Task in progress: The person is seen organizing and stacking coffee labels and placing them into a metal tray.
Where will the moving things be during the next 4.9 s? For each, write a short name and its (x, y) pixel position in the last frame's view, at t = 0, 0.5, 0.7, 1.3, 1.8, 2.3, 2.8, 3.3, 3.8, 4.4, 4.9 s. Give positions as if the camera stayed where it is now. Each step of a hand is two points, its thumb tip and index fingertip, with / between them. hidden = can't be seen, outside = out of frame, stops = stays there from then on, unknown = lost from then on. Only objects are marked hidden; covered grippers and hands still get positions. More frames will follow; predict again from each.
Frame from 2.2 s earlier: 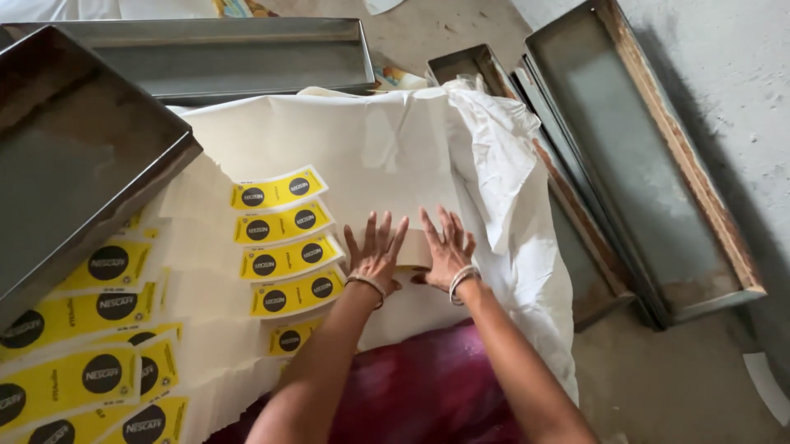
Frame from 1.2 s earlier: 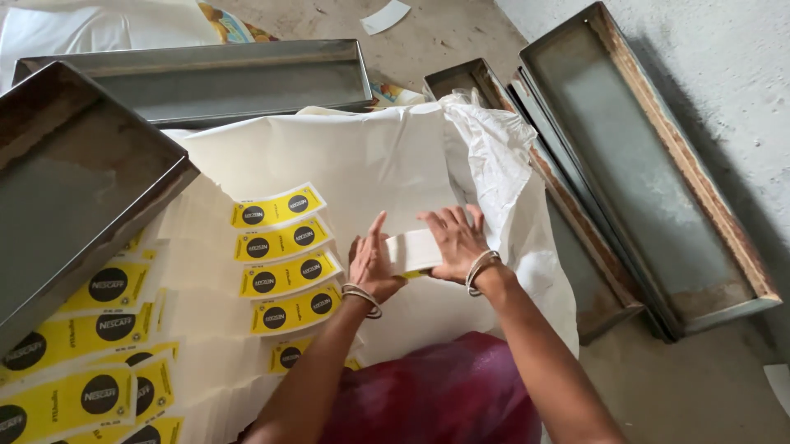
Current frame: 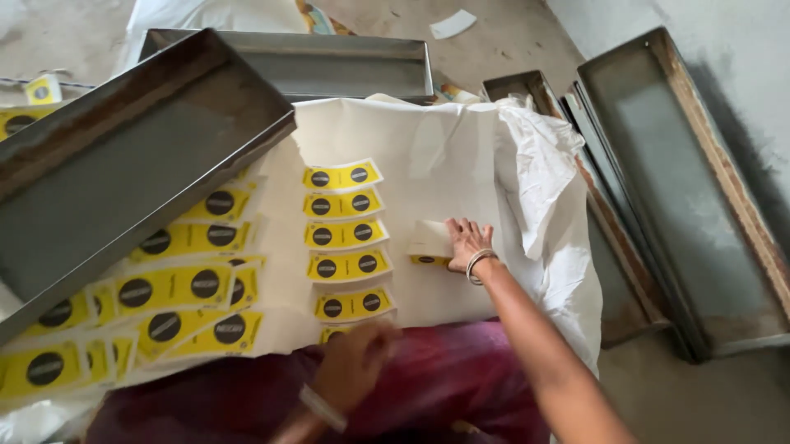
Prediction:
stack of yellow Nescafe labels: (432, 242) (414, 248) (210, 213) outside outside outside outside outside outside outside hidden
left hand: (387, 348)/(393, 332) outside outside outside outside outside outside outside outside outside unknown
right hand: (454, 263)/(451, 225) (424, 280)/(437, 217) (210, 281)/(245, 183) outside outside/(5, 251) outside outside (9, 337)/outside outside outside/(4, 239) (486, 335)/(489, 327)

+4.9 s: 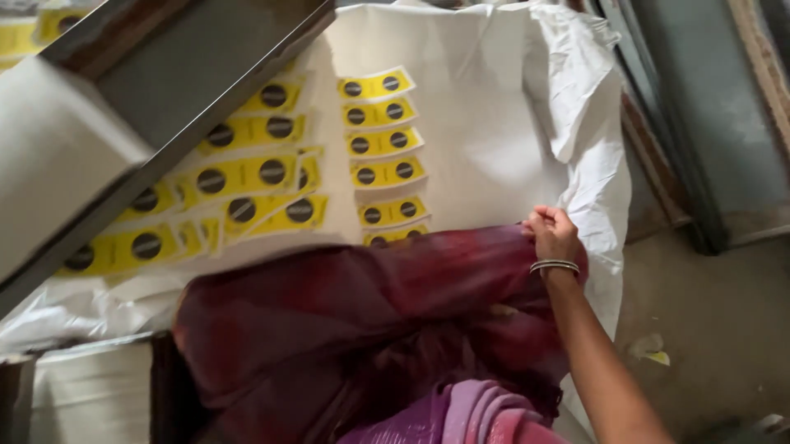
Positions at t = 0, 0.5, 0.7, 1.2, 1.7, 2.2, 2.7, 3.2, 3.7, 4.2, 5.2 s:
stack of yellow Nescafe labels: hidden hidden hidden hidden hidden hidden hidden (408, 210) (471, 153) (483, 169) (483, 169)
right hand: (533, 212)/(535, 207) (407, 156)/(425, 144) (415, 158)/(434, 153) (398, 175)/(404, 169) (408, 179)/(423, 181) (411, 183)/(422, 188) (383, 222)/(396, 199) (420, 215)/(423, 207) (487, 156)/(489, 155) (416, 155)/(432, 143) (423, 214)/(433, 207)

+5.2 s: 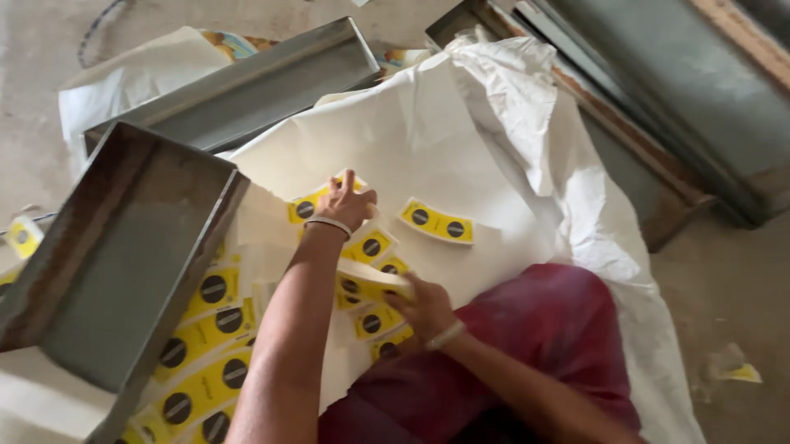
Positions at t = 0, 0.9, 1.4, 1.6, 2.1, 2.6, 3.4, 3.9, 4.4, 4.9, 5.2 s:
stack of yellow Nescafe labels: (437, 223) (435, 223) (439, 213) (439, 213) (439, 213) (443, 183) (423, 181) (404, 261) hidden outside hidden
left hand: (368, 215)/(373, 206) (355, 214)/(367, 201) (351, 199)/(360, 181) (324, 201)/(348, 186) (335, 189)/(354, 173) (435, 202)/(430, 212) (457, 183)/(430, 203) (461, 246)/(399, 211) outside/(92, 432) outside outside/(16, 438)
right hand: (387, 296)/(397, 283) (449, 228)/(454, 230) (346, 217)/(366, 209) (341, 212)/(356, 210) (454, 236)/(450, 236) (463, 196)/(476, 195) (444, 174)/(443, 184) (477, 205)/(440, 188) (229, 414)/(133, 354) (218, 419)/(118, 379) (177, 425)/(114, 377)

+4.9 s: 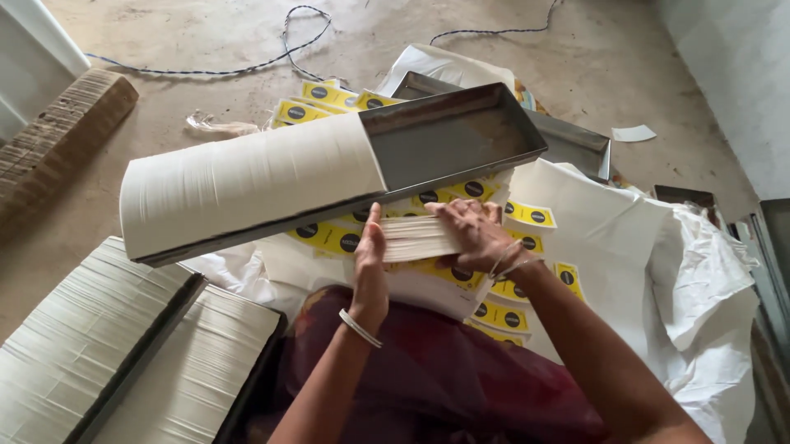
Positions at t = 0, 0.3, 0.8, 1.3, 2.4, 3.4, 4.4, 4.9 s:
stack of yellow Nescafe labels: (417, 238) (411, 219) (423, 200) (408, 224) (422, 232) (470, 221) (408, 221) (389, 239)
left hand: (367, 225)/(374, 204) (407, 226)/(377, 188) (421, 237)/(396, 193) (359, 233)/(355, 206) (411, 272)/(385, 194) (409, 264)/(404, 196) (397, 248)/(367, 188) (333, 249)/(345, 222)
right hand: (446, 271)/(429, 205) (446, 251)/(436, 202) (447, 231)/(430, 170) (449, 266)/(441, 210) (447, 266)/(429, 211) (515, 198)/(509, 174) (419, 262)/(416, 192) (418, 270)/(416, 207)

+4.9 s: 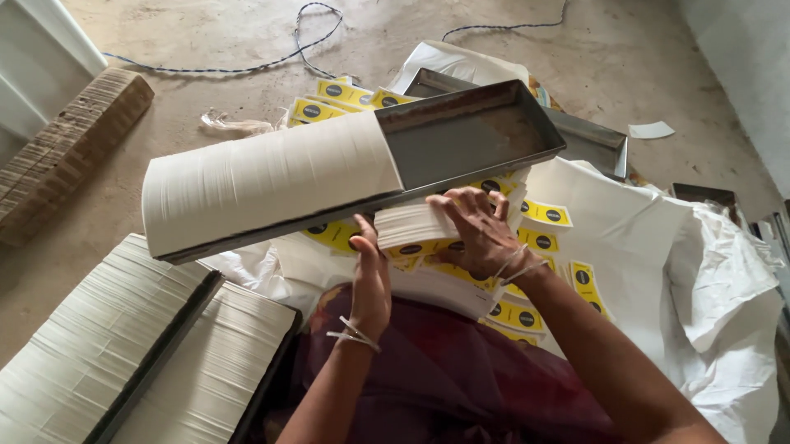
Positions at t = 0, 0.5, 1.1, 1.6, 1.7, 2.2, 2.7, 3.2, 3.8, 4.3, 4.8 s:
stack of yellow Nescafe labels: (415, 228) (425, 228) (412, 220) (421, 223) (421, 222) (440, 129) (413, 149) (406, 147) hidden hidden hidden
stack of yellow Nescafe labels: (586, 289) (586, 289) (586, 289) (586, 289) (586, 289) (586, 289) (586, 289) (586, 289) (586, 289) (606, 286) (640, 307)
left hand: (351, 242)/(361, 216) (422, 268)/(392, 193) (410, 260)/(369, 173) (425, 252)/(378, 165) (430, 248)/(379, 162) (357, 217)/(315, 169) (388, 197)/(395, 163) (406, 187)/(402, 159) (485, 253)/(499, 223) (587, 312)/(592, 312) (549, 215)/(544, 208)
right hand: (434, 264)/(432, 201) (443, 257)/(431, 202) (439, 244)/(426, 183) (432, 259)/(437, 207) (430, 258)/(431, 208) (443, 152)/(470, 128) (434, 145)/(434, 160) (421, 190)/(413, 155) (620, 229)/(618, 235) (582, 314)/(599, 294) (561, 228)/(571, 233)

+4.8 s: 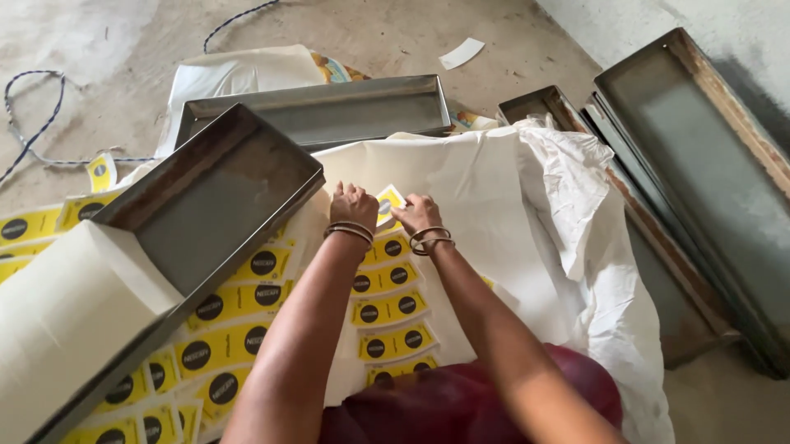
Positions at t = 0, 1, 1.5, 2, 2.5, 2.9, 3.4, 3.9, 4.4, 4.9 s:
stack of yellow Nescafe labels: (489, 284) (489, 284) (474, 259) (460, 260) (481, 277) outside outside outside outside (55, 420)
left hand: (368, 212)/(363, 204) (361, 220)/(354, 209) (461, 250)/(453, 245) (469, 270)/(451, 274) (493, 312)/(457, 264) (202, 419)/(116, 349) outside/(13, 392) outside (152, 380)/(0, 313) (194, 371)/(130, 319)
right hand: (394, 212)/(409, 211) (489, 158)/(511, 139) (502, 281)/(518, 282) (461, 264)/(477, 252) (493, 286)/(486, 266) (220, 408)/(258, 266) (207, 413)/(156, 329) (179, 386)/(147, 327) (195, 353)/(156, 293) (243, 329)/(229, 227)

